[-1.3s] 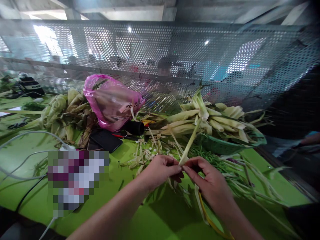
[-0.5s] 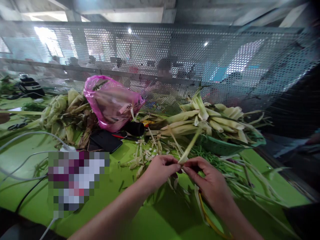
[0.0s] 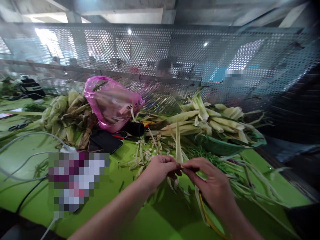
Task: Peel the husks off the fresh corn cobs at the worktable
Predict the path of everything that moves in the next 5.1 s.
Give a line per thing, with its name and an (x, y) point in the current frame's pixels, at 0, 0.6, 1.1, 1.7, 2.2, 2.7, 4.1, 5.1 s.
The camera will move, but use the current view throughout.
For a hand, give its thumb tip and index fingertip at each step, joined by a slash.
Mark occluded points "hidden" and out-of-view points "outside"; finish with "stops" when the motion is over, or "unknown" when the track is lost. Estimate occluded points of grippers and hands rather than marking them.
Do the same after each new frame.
pale corn husk strip: (179, 151) (184, 152) (180, 152) (184, 151) (182, 151) (189, 155) (196, 156) (176, 142)
scissors with red and yellow handles: (205, 207) (205, 207) (205, 207) (205, 207) (205, 207) (205, 207) (205, 207) (206, 192)
left hand: (182, 165)/(180, 171) (185, 169)/(182, 172) (184, 166)/(180, 167) (185, 165)/(180, 168) (183, 165)/(178, 164) (188, 167)/(181, 167) (190, 162)/(184, 164) (168, 147)/(165, 151)
right hand: (186, 168)/(183, 166) (187, 165)/(187, 168) (186, 167)/(184, 167) (188, 166)/(187, 166) (187, 168)/(185, 169) (188, 166)/(188, 166) (189, 164)/(189, 166) (218, 205)/(207, 183)

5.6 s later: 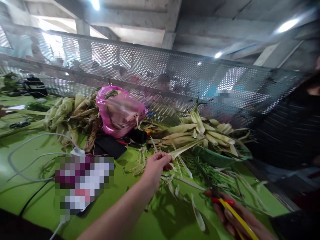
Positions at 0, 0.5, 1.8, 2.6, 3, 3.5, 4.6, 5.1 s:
pale corn husk strip: (181, 151) (186, 157) (178, 165) (192, 167) (189, 167) (181, 172) (187, 166) (189, 169)
scissors with red and yellow handles: (223, 203) (200, 192) (209, 201) stops
left hand: (174, 155)/(171, 160) (177, 160)/(175, 164) (182, 164)/(179, 166) (168, 182)/(169, 178) (169, 182)/(169, 178) (175, 178)/(178, 173) (190, 178)/(186, 173) (189, 176)/(187, 175)
right hand: (221, 204)/(210, 194) (195, 194)/(185, 183) (182, 166)/(180, 163) (193, 168)/(192, 169) (189, 169)/(188, 171) (184, 172)/(182, 172) (189, 170)/(187, 173) (190, 172)/(189, 176)

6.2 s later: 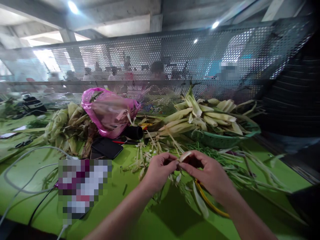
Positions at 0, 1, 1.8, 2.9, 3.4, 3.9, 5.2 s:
pale corn husk strip: (183, 157) (183, 160) (176, 157) (178, 154) (184, 156) (175, 150) (169, 148)
left hand: (179, 162)/(180, 163) (184, 166)/(179, 166) (176, 156)/(172, 156) (180, 158)/(177, 160) (183, 160)/(180, 162) (178, 156)/(174, 159) (168, 153)/(166, 153)
right hand: (180, 162)/(182, 163) (181, 160)/(181, 165) (170, 161)/(172, 157) (180, 159)/(180, 157) (183, 157)/(184, 158) (181, 161)/(178, 160) (214, 157)/(211, 156)

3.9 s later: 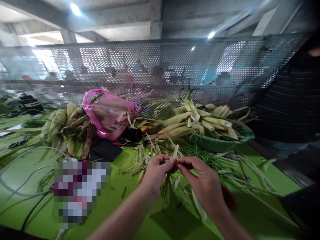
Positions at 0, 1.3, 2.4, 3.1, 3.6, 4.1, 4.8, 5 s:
pale corn husk strip: (175, 153) (169, 151) (161, 146) (188, 159) (155, 139) (158, 142) (172, 150) (166, 148)
thin green tying strand: hidden hidden hidden (189, 155) (190, 144) (197, 145) (166, 155) (166, 156)
left hand: (177, 159)/(174, 162) (168, 155)/(166, 156) (162, 151)/(160, 151) (185, 167)/(182, 167) (156, 145)/(154, 146) (159, 148)/(157, 149) (171, 155)/(166, 158) (167, 153)/(164, 157)
right hand: (180, 164)/(177, 162) (212, 160)/(208, 159) (206, 162)/(206, 165) (193, 157)/(195, 155) (227, 145)/(230, 141) (237, 140)/(238, 139) (168, 152)/(170, 155) (168, 153)/(167, 151)

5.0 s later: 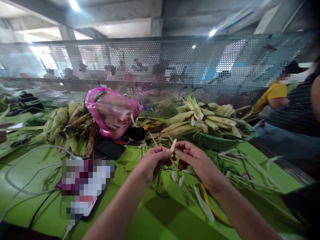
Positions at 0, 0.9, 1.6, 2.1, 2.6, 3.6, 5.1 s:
pale corn husk strip: (173, 147) (181, 154) (177, 151) (177, 157) (180, 151) (177, 152) (187, 172)
thin green tying strand: (173, 155) (176, 159) (176, 158) (178, 160) (177, 158) (179, 156) (180, 166)
left hand: (174, 152)/(170, 156) (182, 159)/(176, 159) (175, 154)/(171, 156) (179, 158)/(174, 159) (179, 155)/(175, 157) (175, 155)/(170, 156) (179, 171)/(180, 169)
right hand: (175, 152)/(173, 150) (179, 156)/(179, 157) (179, 159)/(178, 160) (186, 160)/(183, 162) (181, 157)/(180, 158) (187, 157)/(183, 158) (181, 160)/(180, 163)

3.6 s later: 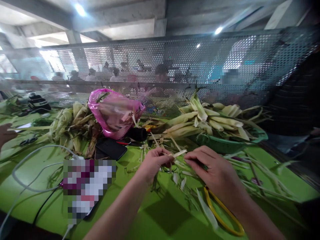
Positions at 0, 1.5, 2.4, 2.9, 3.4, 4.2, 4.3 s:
pale corn husk strip: (178, 154) (189, 175) (165, 139) (181, 151) (174, 146) (188, 171) (182, 155)
thin green tying strand: (180, 159) (181, 168) (161, 150) (178, 160) (172, 157) (180, 165) (176, 162)
left hand: (176, 157)/(171, 158) (180, 173)/(181, 172) (163, 144)/(159, 144) (178, 157)/(174, 156) (173, 151)/(168, 152) (181, 171)/(180, 169) (178, 160)/(174, 159)
right hand: (188, 159)/(185, 160) (182, 162)/(182, 166) (197, 157)/(196, 140) (181, 157)/(176, 152) (182, 163)/(175, 160) (183, 159)/(180, 161) (179, 161)/(177, 163)

